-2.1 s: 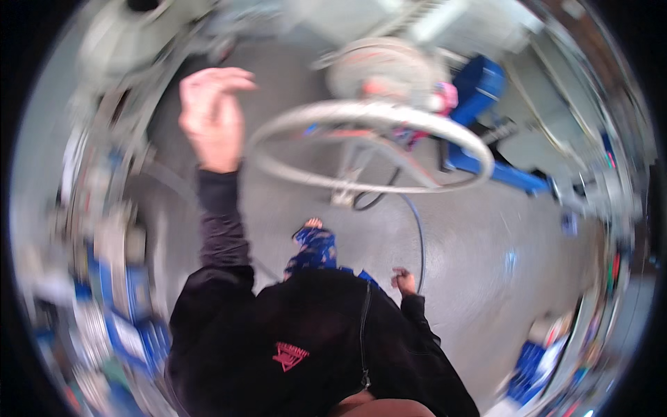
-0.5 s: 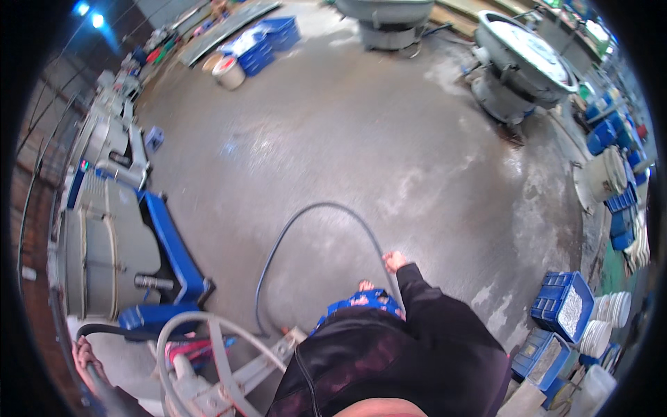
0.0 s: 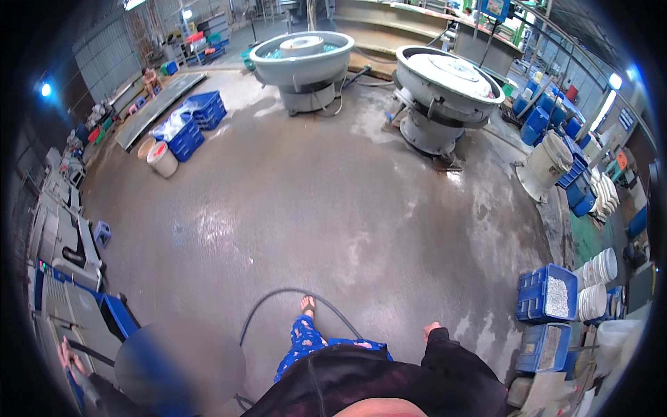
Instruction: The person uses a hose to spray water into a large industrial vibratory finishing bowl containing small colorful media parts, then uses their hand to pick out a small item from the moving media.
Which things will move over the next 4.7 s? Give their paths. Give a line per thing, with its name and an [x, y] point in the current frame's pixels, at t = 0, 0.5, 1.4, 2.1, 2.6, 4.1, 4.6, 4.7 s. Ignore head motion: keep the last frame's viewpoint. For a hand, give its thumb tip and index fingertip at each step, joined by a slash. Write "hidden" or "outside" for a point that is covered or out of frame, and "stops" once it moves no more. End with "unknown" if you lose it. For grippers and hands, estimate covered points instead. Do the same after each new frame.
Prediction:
grey hose with blue valve nozzle: [81, 377] [123, 151] [293, 167] [303, 103] [325, 141] [358, 192] [410, 165] [408, 162]
left hand: [63, 346]/[60, 337] [139, 62]/[147, 48] [342, 109]/[353, 107] [344, 65]/[349, 75] [352, 102]/[358, 107] [375, 158]/[370, 165] [416, 135]/[410, 140] [415, 135]/[409, 141]
right hand: [427, 329]/[426, 333] [383, 273]/[381, 273] [424, 270]/[421, 269] [435, 182]/[433, 183] [438, 182]/[433, 183] [396, 111]/[395, 107] [387, 119]/[388, 111] [388, 122]/[389, 114]

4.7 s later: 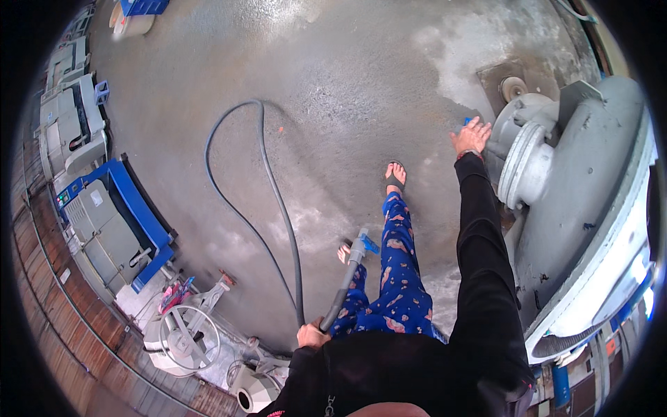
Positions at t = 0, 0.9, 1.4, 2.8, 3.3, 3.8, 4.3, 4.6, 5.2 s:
grey hose with blue valve nozzle: [346, 284] [338, 292] [404, 358] [533, 385] [591, 363] [619, 347] hidden hidden hidden
left hand: [327, 330]/[323, 319] [322, 323]/[318, 316] [378, 382]/[385, 366] [524, 405]/[530, 395] [575, 382]/[582, 372] [607, 360]/[611, 355] [622, 342]/[625, 338] unknown
right hand: [458, 134]/[480, 118] [371, 235]/[367, 227] [438, 343]/[449, 335] [550, 374]/[552, 370] [613, 349]/[615, 341] unknown

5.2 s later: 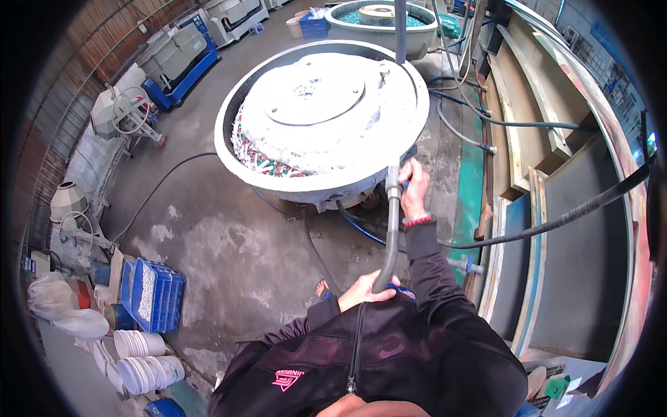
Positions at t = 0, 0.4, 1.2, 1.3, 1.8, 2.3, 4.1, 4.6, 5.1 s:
grey hose with blue valve nozzle: [393, 224] [415, 226] [354, 250] [335, 257] [391, 242] [342, 238] [356, 232] [351, 229] [282, 216]
left hand: [394, 295]/[396, 286] [411, 296]/[411, 286] [382, 303]/[380, 294] [373, 307]/[369, 301] [403, 306]/[404, 297] [367, 294]/[366, 283] [356, 299]/[357, 290] [345, 291]/[346, 281] [308, 276]/[307, 266]
right hand: [416, 161]/[409, 179] [442, 160]/[433, 179] [338, 178]/[337, 195] [312, 196]/[314, 213] [397, 175]/[395, 191] [326, 191]/[327, 188] [362, 188]/[362, 174] [362, 183]/[364, 174] [269, 176]/[270, 168]

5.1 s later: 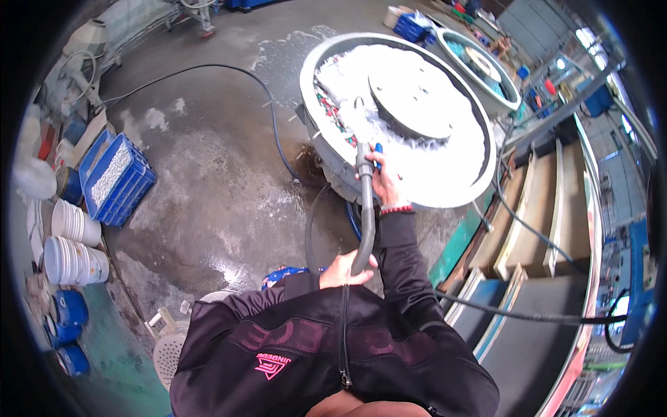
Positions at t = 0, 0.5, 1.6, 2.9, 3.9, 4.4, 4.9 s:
grey hose with blue valve nozzle: [368, 203] [372, 197] [364, 210] [398, 235] [355, 201] [343, 193] [357, 211]
left hand: [373, 275]/[372, 265] [362, 271]/[364, 258] [347, 269]/[349, 258] [382, 289]/[383, 280] [360, 267]/[358, 259] [349, 262]/[347, 256] [355, 274]/[354, 266]
right hand: [370, 156]/[368, 146] [382, 159]/[383, 148] [381, 171]/[381, 162] [417, 199]/[417, 191] [362, 154]/[361, 139] [347, 137]/[350, 121] [367, 167]/[367, 160]

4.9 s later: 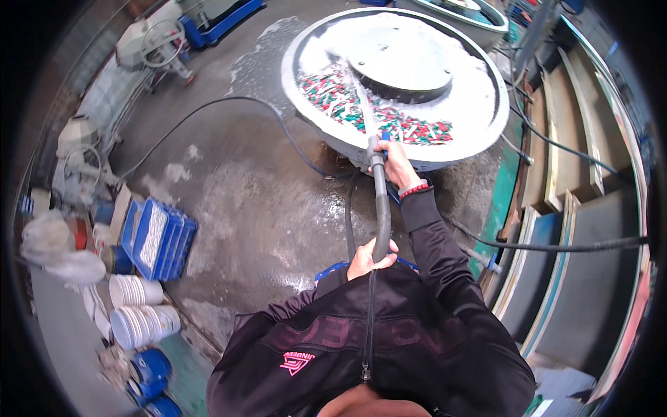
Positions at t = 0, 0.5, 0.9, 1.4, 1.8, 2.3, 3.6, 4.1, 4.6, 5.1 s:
grey hose with blue valve nozzle: [381, 193] [438, 203] [394, 194] [378, 185] [407, 193] [459, 211] [532, 166] [535, 143] [530, 168] [521, 154]
left hand: [396, 256]/[394, 248] [433, 267]/[431, 258] [418, 259]/[415, 251] [403, 248]/[400, 242] [405, 254]/[404, 243] [451, 278]/[448, 273] [541, 218]/[541, 216] [550, 195]/[550, 193] [546, 195]/[542, 196] [533, 172]/[531, 173]
right hand: [378, 146]/[376, 138] [448, 162]/[446, 150] [383, 148]/[379, 140] [364, 133]/[360, 118] [416, 152]/[415, 145] [470, 171]/[468, 155] [530, 135]/[522, 124] [532, 119]/[522, 106] [528, 152]/[518, 152] [525, 191]/[520, 192]

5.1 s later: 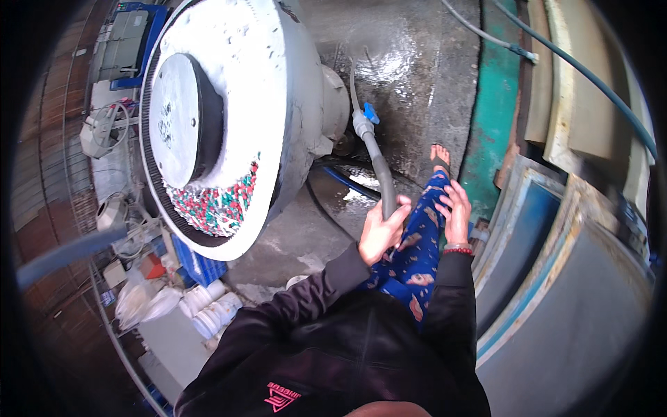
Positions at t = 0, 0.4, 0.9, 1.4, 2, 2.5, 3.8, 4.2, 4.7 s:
grey hose with blue valve nozzle: [380, 167] [381, 79] [364, 68] [374, 105] [320, 258] [278, 285] [210, 318] [194, 311] [159, 296]
left hand: [409, 207]/[408, 204] [412, 111]/[409, 105] [394, 93]/[391, 89] [397, 148]/[397, 140] [328, 273]/[329, 270] [298, 300]/[297, 292] [222, 327]/[222, 321] [208, 324]/[207, 318] [169, 310]/[172, 302]
right hand: [452, 190]/[451, 182] [426, 229]/[448, 200] [429, 225]/[451, 195] [417, 235]/[439, 203] [426, 262]/[425, 256] [417, 268]/[418, 261] [322, 289]/[323, 285] [304, 293]/[309, 292] [267, 252]/[268, 250]

